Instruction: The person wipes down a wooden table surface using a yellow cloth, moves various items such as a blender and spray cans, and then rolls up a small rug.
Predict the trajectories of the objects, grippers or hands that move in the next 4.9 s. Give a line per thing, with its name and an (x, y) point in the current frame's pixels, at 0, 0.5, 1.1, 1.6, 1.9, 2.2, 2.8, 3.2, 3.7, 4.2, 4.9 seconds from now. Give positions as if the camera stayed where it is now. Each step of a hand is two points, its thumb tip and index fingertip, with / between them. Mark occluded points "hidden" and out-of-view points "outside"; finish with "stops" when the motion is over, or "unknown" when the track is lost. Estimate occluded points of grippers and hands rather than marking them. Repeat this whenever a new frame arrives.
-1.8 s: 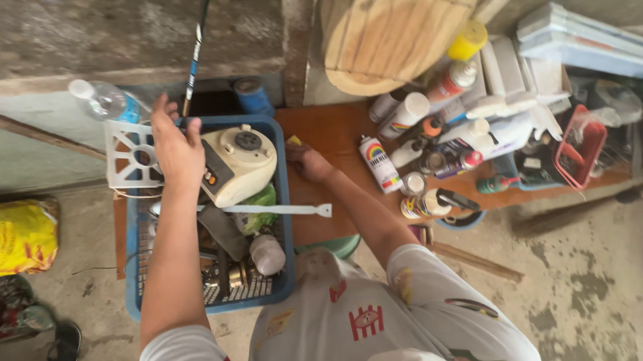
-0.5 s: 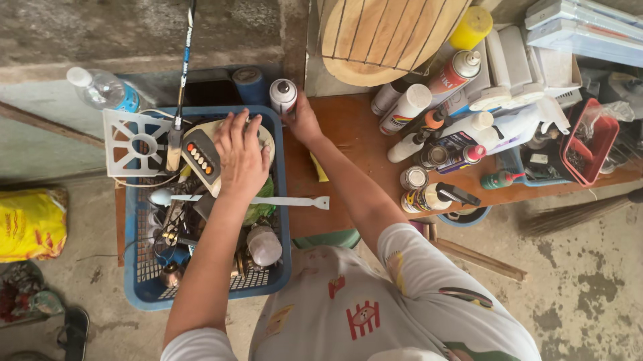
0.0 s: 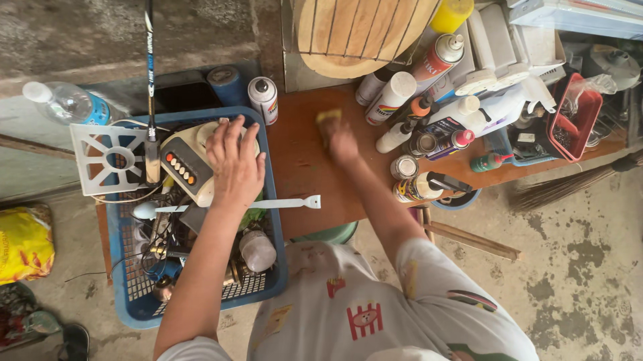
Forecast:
yellow sponge cloth: (329, 121) (362, 146) (329, 210) (403, 188) (340, 200) (329, 177) (331, 162) (308, 134) (316, 163) (344, 57) (325, 124)
spray bottle with black trigger: (419, 188) (419, 188) (419, 188) (378, 193) (311, 170) (263, 134) (250, 101) (227, 109) (228, 118) stops
white-capped spray paint can: (391, 98) (391, 98) (391, 98) (391, 98) (391, 98) (391, 98) (391, 98) (391, 98) (391, 98) (334, 96) (267, 93)
left hand: (263, 156)/(255, 127) (265, 160)/(264, 134) (344, 193)/(348, 157) (368, 191)/(354, 160) (312, 164)/(288, 145) (266, 133)/(247, 108) (251, 105)/(244, 80) (218, 114)/(204, 83) (312, 114)/(305, 92) (336, 79)/(320, 65) (278, 100)/(246, 91)
right hand: (330, 137)/(326, 123) (354, 161)/(358, 141) (325, 223)/(312, 212) (395, 198)/(397, 179) (344, 207)/(326, 196) (337, 191)/(323, 172) (338, 183)/(325, 161) (312, 154)/(301, 131) (326, 171)/(307, 160) (333, 80)/(327, 55) (336, 135)/(322, 113)

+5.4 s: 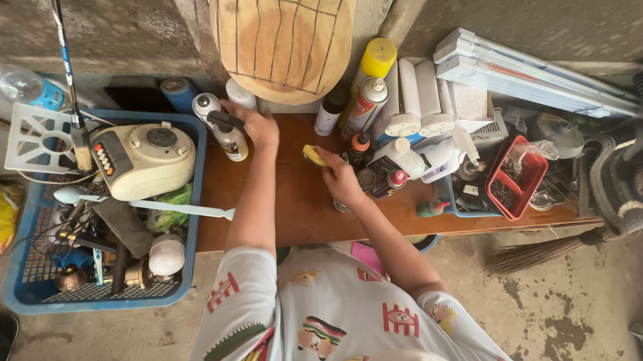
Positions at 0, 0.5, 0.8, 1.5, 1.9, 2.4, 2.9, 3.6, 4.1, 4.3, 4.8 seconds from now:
yellow sponge cloth: (314, 155) (342, 147) (342, 153) (294, 145) (287, 148) (329, 125) (276, 197) (367, 216) (340, 219) (338, 217) (334, 215)
black-capped spray can: (331, 112) (333, 106) (322, 113) (267, 137) (256, 135) (259, 132) (256, 137) stops
small tin with silver lid: (341, 205) (341, 205) (341, 205) (341, 205) (341, 205) (341, 205) (341, 205) (334, 197) (295, 169) (285, 147) (269, 122)
left hand: (268, 107)/(223, 100) (340, 120)/(320, 97) (332, 126)/(314, 105) (282, 149)/(253, 137) (268, 152)/(236, 134) (270, 159)/(240, 132) (268, 171)/(246, 142) (345, 209)/(339, 188) (301, 179)/(301, 168) (296, 159)/(296, 152) (342, 184)/(326, 156)
right hand: (326, 170)/(319, 147) (348, 164)/(347, 139) (347, 168)/(345, 142) (305, 165)/(293, 146) (284, 168)/(279, 149) (312, 137)/(327, 122) (278, 221)/(266, 204) (365, 234)/(358, 219) (344, 239)/(333, 223) (342, 238)/(332, 222) (340, 234)/(328, 218)

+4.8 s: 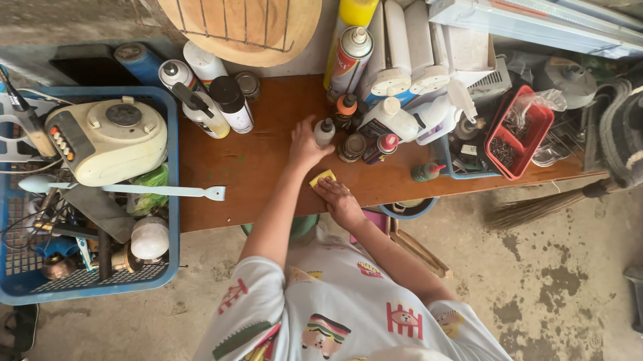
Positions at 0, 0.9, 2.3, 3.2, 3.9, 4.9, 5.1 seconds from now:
yellow sponge cloth: (323, 182) (324, 176) (329, 174) (328, 173) (309, 105) (326, 151) (325, 152)
small white bottle with dark cap: (323, 132) hidden (264, 70) stops
small brown jar: (352, 147) (352, 147) (324, 135) (258, 76) (253, 77) (233, 71) (233, 71)
orange-capped bottle: (345, 110) (345, 110) (345, 110) (345, 110) (345, 110) (321, 101) (281, 93)
left hand: (330, 149)/(311, 118) (283, 76)/(255, 66) (333, 145)/(310, 126) (276, 82)/(242, 78) (288, 83)/(250, 72) (332, 115)/(314, 95) (296, 107)/(271, 93)
right hand: (330, 201)/(316, 186) (331, 198)/(317, 182) (332, 197)/(318, 184) (334, 192)/(321, 179) (309, 128)/(301, 108) (324, 172)/(319, 153) (322, 172)/(316, 153)

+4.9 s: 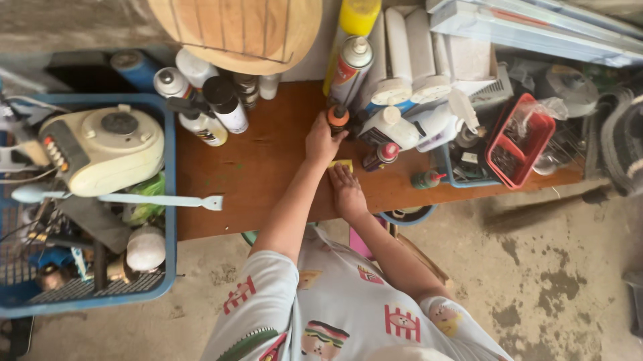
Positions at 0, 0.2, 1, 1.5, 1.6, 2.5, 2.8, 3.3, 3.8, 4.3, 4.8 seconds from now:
yellow sponge cloth: (341, 167) (339, 168) (334, 154) (332, 145) (322, 135) (327, 92) hidden hidden hidden hidden hidden
orange-capped bottle: (338, 118) (299, 110) (268, 111) stops
tall red and silver aerosol can: (350, 70) (350, 70) (353, 75) (311, 77) (293, 86) (293, 95) (294, 91) (302, 94) (311, 90) (323, 97) (322, 96)
tall yellow-capped aerosol can: (355, 23) (355, 23) (355, 23) (355, 23) (355, 23) (362, 36) (339, 26) (339, 36) (350, 52) stops
left hand: (348, 132)/(330, 112) (312, 124)/(287, 111) (347, 109)/(324, 78) (320, 104)/(293, 80) (306, 104)/(273, 86) (312, 114)/(280, 102) (312, 113)/(279, 98) (316, 117)/(286, 99) (324, 118)/(293, 88) (333, 124)/(308, 85) (329, 123)/(303, 87)
right hand: (338, 188)/(333, 170) (336, 188)/(330, 169) (315, 156)/(316, 142) (331, 165)/(324, 146) (325, 156)/(315, 138) (324, 91)/(361, 76) (316, 90)/(332, 68) (336, 82)/(343, 47) (356, 79)/(363, 39) (340, 79)/(346, 58) (324, 102)/(325, 92)

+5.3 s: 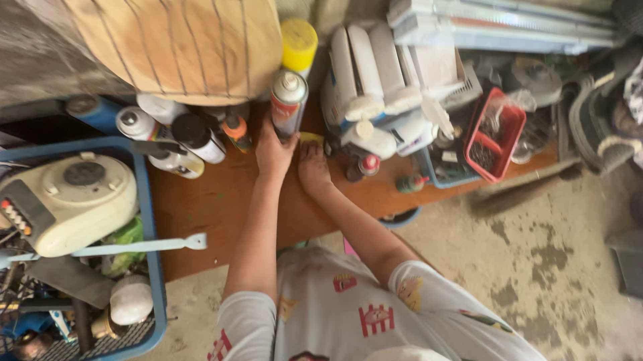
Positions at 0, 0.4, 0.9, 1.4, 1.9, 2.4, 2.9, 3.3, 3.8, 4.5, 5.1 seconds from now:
yellow sponge cloth: (311, 139) (342, 189) (386, 211) (361, 215) (360, 214) (362, 210) (371, 204) (362, 207) (361, 207) (353, 204) (342, 200)
tall red and silver aerosol can: (286, 103) (321, 129) stops
small red-capped lubricant can: (364, 167) (364, 167) (380, 193) (303, 184) (294, 156) (289, 122) stops
small dark bottle: (332, 145) (332, 145) (332, 145) (332, 145) (332, 145) (332, 145) (359, 158) (313, 178) (298, 147) (290, 150) (290, 150)
white plastic jug with dark label: (368, 140) (368, 140) (368, 140) (368, 140) (368, 140) (368, 140) (368, 140) (368, 140) (368, 140) (399, 165) (361, 183)
left hand: (298, 133)/(271, 107) (338, 187)/(324, 168) (382, 194)/(369, 176) (313, 181)/(289, 173) (299, 166)/(284, 166) (308, 170)/(294, 151) (369, 168)/(355, 151) (320, 182)/(300, 177) (305, 161)/(291, 159) (406, 176)/(388, 156) (347, 203)/(345, 190)
right hand: (306, 161)/(308, 142) (343, 215)/(337, 204) (380, 232)/(373, 217) (364, 235)/(355, 219) (364, 234)/(355, 218) (366, 231)/(356, 214) (364, 229)/(356, 218) (365, 228)/(357, 211) (366, 229)/(356, 211) (366, 227)/(361, 214) (351, 224)/(340, 209)

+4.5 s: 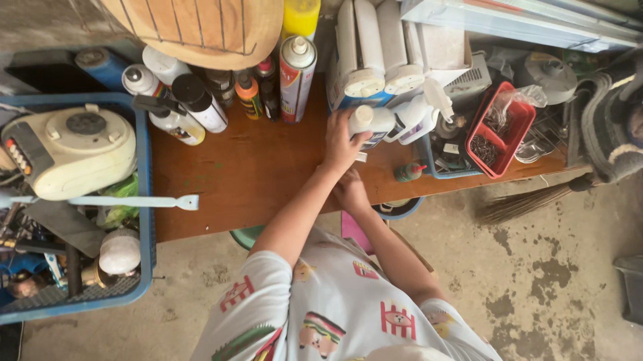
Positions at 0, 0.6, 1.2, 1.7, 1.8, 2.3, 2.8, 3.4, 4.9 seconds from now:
yellow sponge cloth: (313, 154) (289, 138) outside outside outside (322, 95) (286, 162) (375, 146) (387, 201)
white plastic jug with dark label: (371, 125) (327, 137) (221, 133) (214, 125) (208, 120) (189, 128) (206, 138) stops
green bottle with red nozzle: (408, 172) (408, 172) (408, 172) (408, 172) (408, 172) (408, 172) (408, 172) (408, 172) (304, 170)
left hand: (372, 132)/(355, 109) (310, 153)/(307, 137) (235, 141)/(205, 131) (227, 130)/(194, 122) (223, 128)/(190, 119) (211, 142)/(156, 137) (273, 172)/(271, 155) (332, 167)/(341, 155) (315, 182)/(299, 166)
right hand: (332, 185)/(328, 172) (303, 164)/(290, 143) (292, 3)/outside (298, 21)/outside (294, 20)/outside (340, 99)/(349, 81) (290, 181)/(283, 167) (370, 159)/(370, 143) (342, 184)/(358, 159)

